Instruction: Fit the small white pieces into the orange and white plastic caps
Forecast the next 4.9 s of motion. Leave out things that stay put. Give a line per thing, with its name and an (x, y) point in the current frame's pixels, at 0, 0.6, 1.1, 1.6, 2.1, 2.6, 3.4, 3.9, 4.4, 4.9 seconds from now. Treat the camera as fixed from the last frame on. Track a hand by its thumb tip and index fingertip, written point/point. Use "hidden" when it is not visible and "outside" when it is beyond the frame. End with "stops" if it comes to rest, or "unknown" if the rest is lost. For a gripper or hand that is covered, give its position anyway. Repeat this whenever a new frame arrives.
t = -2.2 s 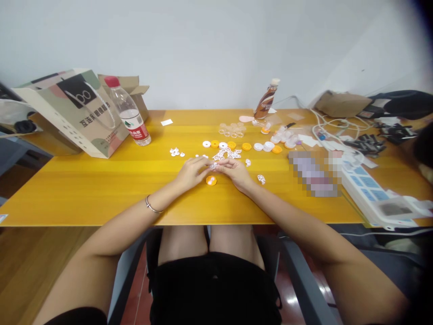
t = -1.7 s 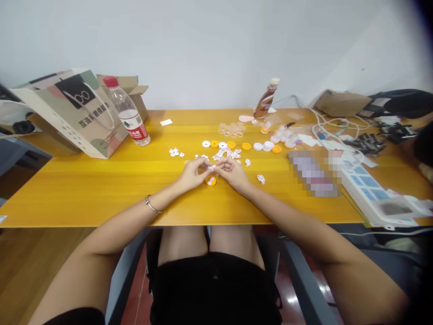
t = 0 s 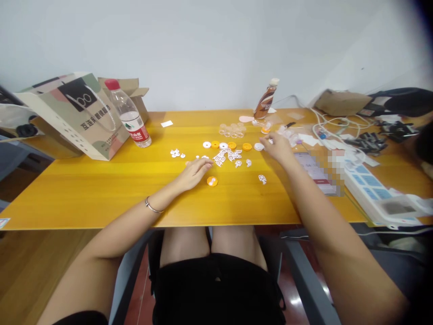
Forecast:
orange plastic cap: (212, 181) (212, 181) (212, 181) (212, 181) (214, 179) (215, 178) (213, 172) stops
white plastic cap: (259, 146) (236, 159) (214, 170) (206, 162) (207, 166) (200, 173) (197, 169) (205, 163) (207, 165) (212, 173)
left hand: (209, 165)/(214, 165) (210, 167)/(212, 163) (215, 175)/(211, 174) (203, 160)/(200, 162) (205, 167)/(211, 160) (213, 174)/(205, 180) (209, 166)/(205, 174) (204, 162)/(206, 159) (208, 165)/(211, 161) (213, 176)/(222, 169)
right hand: (260, 140)/(261, 144) (242, 156)/(237, 156) (220, 173)/(217, 176) (214, 185)/(214, 174) (212, 185)/(212, 179) (211, 183)/(211, 176) (211, 177)/(211, 168) (211, 178)/(212, 170) stops

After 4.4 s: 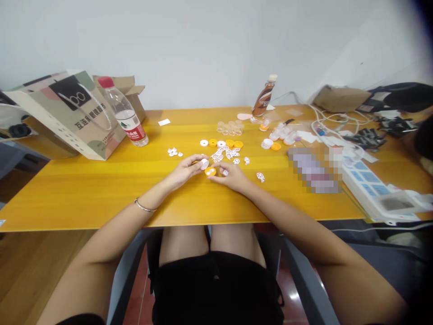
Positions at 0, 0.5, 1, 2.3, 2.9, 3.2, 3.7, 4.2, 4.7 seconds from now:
orange plastic cap: (210, 172) (212, 172) hidden (216, 163) (217, 159) (216, 160) (221, 157) (218, 159) (213, 166)
white plastic cap: (204, 163) (209, 172) (209, 169) hidden hidden hidden (196, 169) hidden hidden
left hand: (205, 163)/(208, 159) (210, 174)/(219, 167) (209, 173)/(214, 164) (213, 181)/(214, 182) (205, 166)/(206, 160) (208, 165)/(210, 163) (219, 178)/(228, 175) (216, 174)/(219, 176) (212, 168)/(209, 163)
right hand: (209, 177)/(211, 171) (208, 178)/(211, 171) (208, 177)/(210, 169) (214, 166)/(215, 160) (216, 162)/(217, 157) (215, 163)/(216, 158) (218, 159)/(220, 155) (216, 163)/(217, 157) (213, 171)/(210, 162)

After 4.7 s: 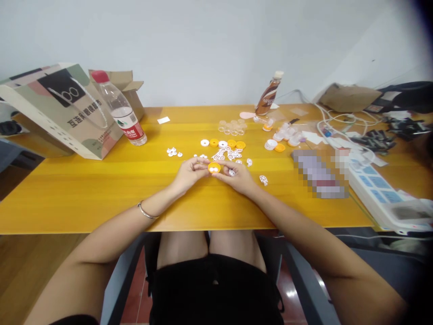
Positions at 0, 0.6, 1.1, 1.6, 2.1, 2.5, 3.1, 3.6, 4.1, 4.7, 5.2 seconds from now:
left hand: (213, 170)/(210, 165) (211, 166)/(209, 162) (212, 167)/(209, 162) (213, 170)/(208, 162) (214, 170)/(213, 169) (212, 168)/(211, 169) (211, 167)/(207, 169) (204, 174)/(213, 175) (208, 177)/(210, 177) (205, 175)/(212, 173) (194, 175)/(198, 171)
right hand: (214, 174)/(211, 164) (214, 174)/(211, 165) (213, 171)/(215, 168) (212, 171)/(217, 173) (216, 165)/(221, 172) (214, 167)/(218, 174) (212, 170)/(213, 176) (211, 175)/(213, 178) (211, 177)/(213, 179) (214, 173)/(217, 176) (216, 170)/(218, 173)

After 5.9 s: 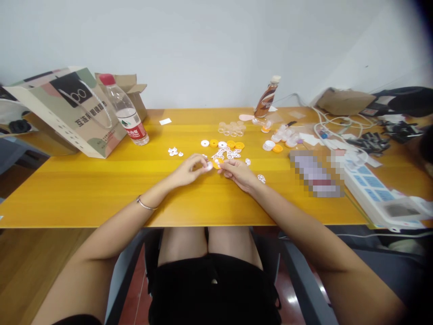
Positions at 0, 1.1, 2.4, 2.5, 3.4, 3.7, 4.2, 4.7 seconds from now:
white plastic cap: (208, 166) (211, 164) (209, 165) (208, 166) (211, 179) stops
small white plastic piece: hidden hidden hidden hidden (217, 168) (209, 171) (211, 175) (211, 174)
left hand: (208, 169)/(206, 170) (215, 169)/(212, 161) (213, 170)/(216, 159) (211, 170)/(214, 161) (217, 171)/(217, 167) (210, 172)/(208, 171) (213, 177)/(209, 177) (214, 176)/(210, 176)
right hand: (218, 164)/(221, 168) (213, 167)/(214, 169) (215, 163)/(215, 169) (214, 164)/(213, 171) (225, 157)/(219, 157) (211, 188)/(211, 173) (209, 184)/(211, 176) (209, 184)/(210, 177)

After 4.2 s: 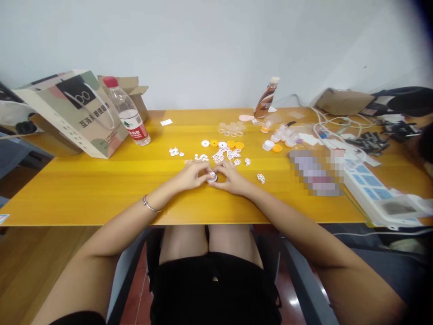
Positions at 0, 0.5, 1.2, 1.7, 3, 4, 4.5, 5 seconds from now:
white plastic cap: (212, 178) (212, 177) (214, 171) (213, 167) (213, 170) (214, 169) (215, 169) (212, 172)
small white plastic piece: (211, 174) (211, 173) (214, 168) (213, 164) hidden hidden hidden hidden
clear plastic cap: hidden hidden hidden (215, 135) (212, 163) stops
left hand: (213, 176)/(210, 176) (214, 176)/(210, 175) (222, 132)/(225, 118) (215, 134)/(213, 126) (212, 164)/(204, 161) (214, 162)/(203, 161) (215, 163)/(210, 155) (210, 163)/(215, 157)
right hand: (210, 184)/(211, 176) (209, 183)/(210, 176) (213, 180)/(211, 169) (212, 173)/(210, 165) (211, 173)/(207, 172) (210, 173)/(207, 165) (211, 172)/(208, 170) (214, 173)/(214, 177)

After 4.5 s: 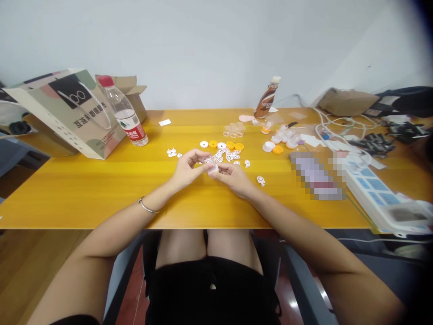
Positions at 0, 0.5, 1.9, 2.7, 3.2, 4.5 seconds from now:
left hand: (213, 166)/(208, 157) (207, 165)/(213, 159) (208, 169)/(212, 167) (207, 169)/(201, 172) (207, 168)/(210, 160) (211, 164)/(205, 160)
right hand: (209, 175)/(206, 172) (212, 176)/(212, 180) (208, 179)/(205, 176) (205, 180)/(201, 174) (209, 176)/(208, 179) (209, 173)/(210, 176)

